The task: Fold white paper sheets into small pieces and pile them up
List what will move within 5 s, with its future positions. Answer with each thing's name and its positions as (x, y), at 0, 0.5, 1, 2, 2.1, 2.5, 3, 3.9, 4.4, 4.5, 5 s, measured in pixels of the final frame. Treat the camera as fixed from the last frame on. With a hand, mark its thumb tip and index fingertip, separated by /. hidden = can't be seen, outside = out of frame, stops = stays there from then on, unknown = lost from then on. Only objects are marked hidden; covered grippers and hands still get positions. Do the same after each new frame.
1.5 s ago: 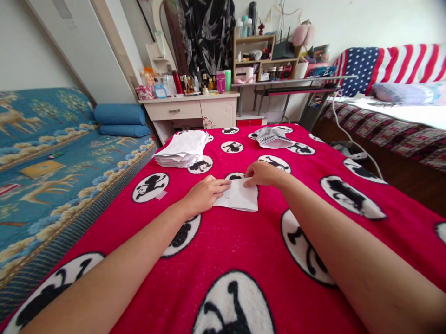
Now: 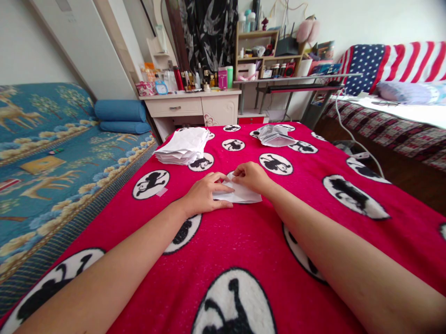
white paper sheet: (239, 192) (235, 191) (233, 190) (222, 176) (217, 170) (226, 172) (230, 177) (230, 175) (231, 174) (229, 176) (226, 175)
left hand: (232, 208)/(235, 192) (229, 192)/(233, 191) (222, 188)/(226, 182) (220, 171)/(215, 165) (214, 167)/(208, 162) (213, 174)/(216, 172) (221, 183)/(222, 185) (213, 180)/(214, 178) (228, 188)/(229, 177) (225, 185)/(229, 178) (217, 173)/(219, 172)
right hand: (234, 179)/(234, 178) (244, 201)/(231, 179) (244, 193)/(245, 187) (224, 180)/(224, 171) (225, 180)/(230, 178) (244, 169)/(237, 170) (241, 180)/(242, 184) (244, 182)/(247, 180) (235, 176)/(233, 169) (232, 177)/(231, 171) (235, 150)/(236, 166)

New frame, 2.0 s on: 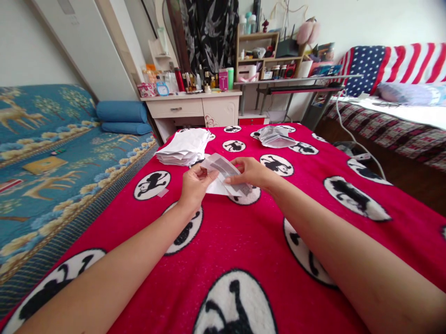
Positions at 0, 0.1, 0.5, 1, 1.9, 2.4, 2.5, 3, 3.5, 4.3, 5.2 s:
white paper sheet: (223, 177) (218, 171) (227, 173) (231, 178) (231, 176) (231, 175) (229, 177) (226, 176) (227, 184) (230, 182) (220, 166)
left hand: (221, 172)/(215, 166) (215, 168)/(209, 163) (214, 175)/(217, 173) (222, 184)/(223, 186) (214, 181)/(215, 179) (228, 189)/(230, 178) (226, 186)/(230, 179) (218, 174)/(220, 173) (221, 180)/(219, 178) (212, 176)/(211, 178) (220, 171)/(219, 174)
right hand: (224, 181)/(225, 172) (226, 181)/(231, 179) (245, 170)/(238, 171) (242, 181)/(243, 185) (244, 183)/(247, 181) (235, 177)/(234, 170) (233, 178)/(232, 172) (236, 151)/(236, 167) (233, 173)/(235, 173) (243, 175)/(247, 175) (228, 173)/(228, 173)

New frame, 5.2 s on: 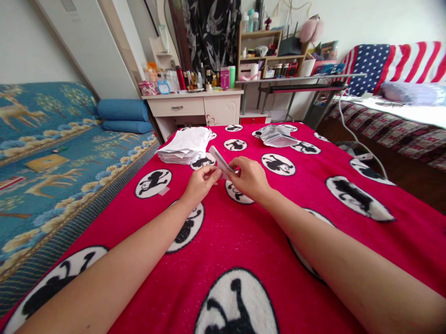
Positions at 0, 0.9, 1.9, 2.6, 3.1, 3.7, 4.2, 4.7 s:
white paper sheet: (222, 165) (220, 173) (233, 174) (227, 177) (227, 184) stops
left hand: (222, 170)/(221, 172) (220, 174)/(220, 174) (220, 177)/(228, 168) (226, 180)/(221, 179) (226, 182)/(223, 173) (224, 177)/(219, 172) stops
right hand: (230, 172)/(230, 171) (225, 176)/(224, 176) (238, 173)/(241, 174) (233, 162)/(234, 168) (226, 174)/(233, 179) (224, 179)/(227, 168) (229, 171)/(229, 169) (228, 172)/(229, 174)

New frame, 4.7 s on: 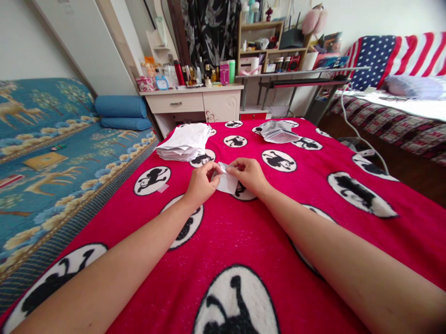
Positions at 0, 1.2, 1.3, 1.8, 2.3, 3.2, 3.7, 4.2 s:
white paper sheet: (226, 180) (213, 161) (212, 159) (214, 173) (227, 172) (225, 184) (226, 186) (225, 188)
right hand: (227, 168)/(229, 171) (222, 166)/(221, 165) (221, 168)/(220, 164) (222, 169)/(226, 168) (232, 167)/(237, 163) (226, 170)/(230, 177) (226, 170)/(232, 178) (226, 178)/(228, 175)

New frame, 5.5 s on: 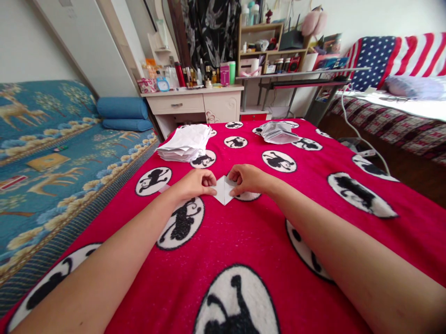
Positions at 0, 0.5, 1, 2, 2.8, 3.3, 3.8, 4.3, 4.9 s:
white paper sheet: (224, 190) (224, 188) (230, 183) (227, 180) (225, 184) stops
right hand: (232, 195)/(230, 181) (235, 193)/(242, 188) (232, 171)/(233, 170) (234, 178)/(236, 180) (227, 178)/(229, 173) (232, 172)/(230, 173) (232, 171)/(230, 172) (228, 176)/(230, 173) (231, 181)/(231, 177)

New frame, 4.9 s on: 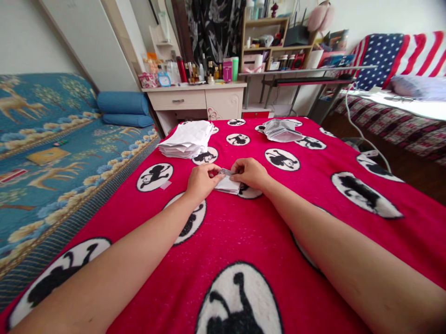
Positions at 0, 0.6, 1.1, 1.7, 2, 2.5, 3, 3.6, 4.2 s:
white paper sheet: (227, 182) (230, 183) (232, 186) (232, 190) (234, 191) (234, 190) (231, 184) (231, 181) (226, 172)
left hand: (224, 175)/(221, 173) (229, 188)/(231, 177) (227, 184)/(231, 184) (219, 187)/(229, 188) (222, 190)/(226, 194) (233, 195)/(230, 188) (231, 187)/(231, 178) (230, 197)/(234, 182) (224, 171)/(223, 173)
right hand: (233, 178)/(233, 174) (240, 182)/(237, 180) (241, 185)/(239, 182) (247, 184)/(241, 185) (247, 184)/(242, 187) (243, 188)/(241, 184) (240, 181)/(242, 185) (239, 176)/(250, 180) (229, 175)/(236, 177)

